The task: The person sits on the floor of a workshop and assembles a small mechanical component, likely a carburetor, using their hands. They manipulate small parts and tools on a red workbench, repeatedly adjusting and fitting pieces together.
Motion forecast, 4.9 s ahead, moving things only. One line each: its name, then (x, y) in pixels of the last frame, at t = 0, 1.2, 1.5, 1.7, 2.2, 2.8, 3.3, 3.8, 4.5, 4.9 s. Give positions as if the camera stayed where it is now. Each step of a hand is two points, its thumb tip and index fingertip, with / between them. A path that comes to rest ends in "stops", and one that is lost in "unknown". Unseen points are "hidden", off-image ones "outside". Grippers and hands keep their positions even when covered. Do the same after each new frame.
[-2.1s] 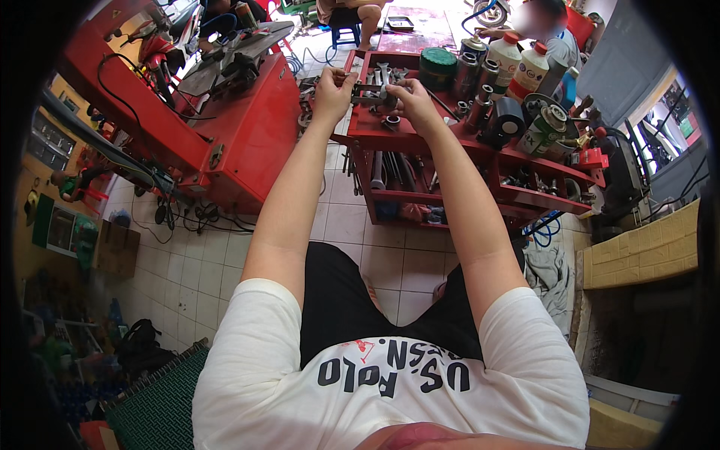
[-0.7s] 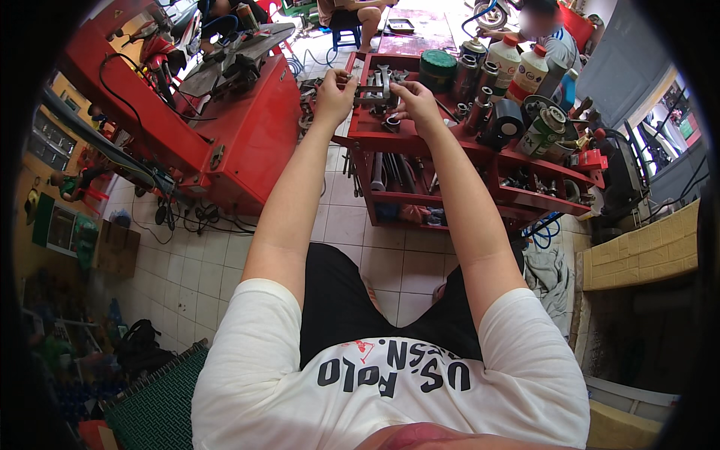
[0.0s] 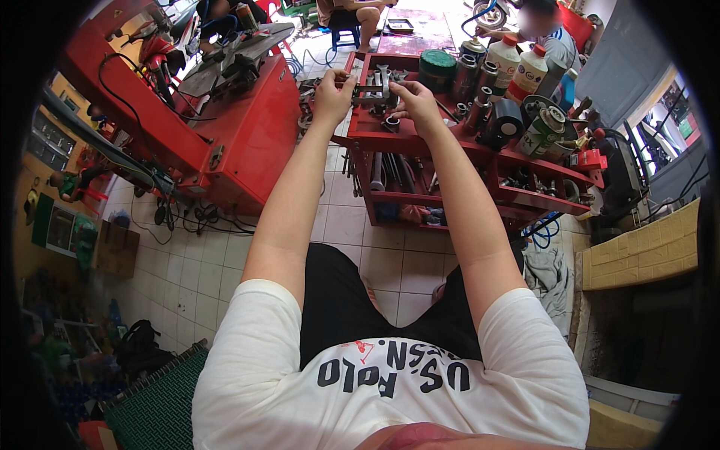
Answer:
metal frame-shaped mechanical assembly: (374, 94) (373, 95) (373, 95) (373, 95) (375, 97) (375, 84) (375, 79) (377, 82) (382, 90) (371, 85)
left hand: (353, 76)/(347, 76) (355, 78)/(350, 78) (356, 79)/(350, 80) (357, 79)/(351, 80) (357, 79)/(352, 77) (358, 78)/(355, 72) (368, 82)/(350, 71) (359, 77)/(351, 67) (374, 104)/(367, 79) (364, 97)/(354, 80)
right hand: (392, 84)/(395, 87) (393, 85)/(396, 87) (393, 84)/(396, 87) (393, 84)/(397, 88) (394, 83)/(390, 92) (390, 91)/(390, 89) (388, 90)/(393, 74) (389, 93)/(394, 65) (401, 82)/(410, 68) (403, 82)/(409, 76)

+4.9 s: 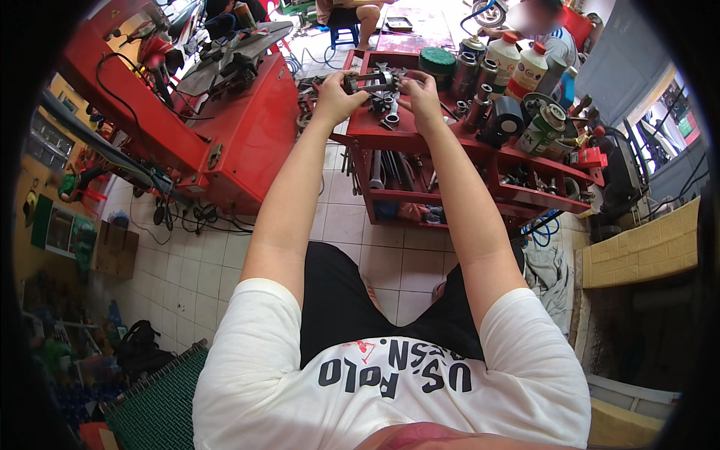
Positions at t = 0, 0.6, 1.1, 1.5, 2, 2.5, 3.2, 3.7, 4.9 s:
metal frame-shaped mechanical assembly: (372, 82) (371, 77) (372, 79) (371, 79) (383, 87) (388, 97) (387, 95) (389, 96) (375, 95)
thin dark hex key: hidden hidden hidden (386, 90) (402, 80) (399, 84) (393, 84) (398, 88) (399, 91)
left hand: (365, 94)/(355, 77) (368, 92)/(355, 73) (368, 93)/(356, 73) (368, 92)/(356, 73) (377, 102)/(369, 76) (387, 114)/(384, 83) (386, 111)/(384, 81) (387, 111)/(384, 75) (379, 91)/(376, 67)
right hand: (405, 79)/(411, 74) (385, 125)/(389, 117) (384, 119)/(388, 113) (385, 92)/(390, 89) (408, 76)/(413, 81) (400, 81)/(406, 84) (397, 86)/(398, 80) (405, 87)/(405, 83) (415, 84)/(414, 81)

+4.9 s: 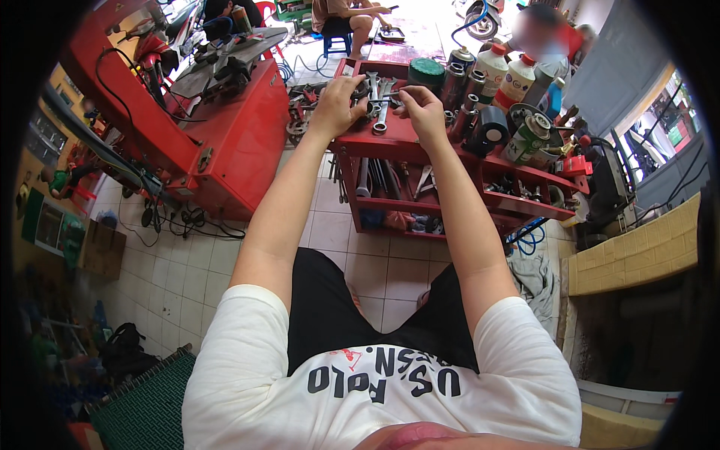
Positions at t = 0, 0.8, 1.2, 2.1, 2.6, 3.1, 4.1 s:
right hand: (402, 93)/(401, 91) (399, 96)/(398, 92) (398, 97)/(396, 98) (393, 96)/(389, 108) (391, 102)/(389, 106) (389, 103)/(389, 106) (389, 102)/(386, 113)

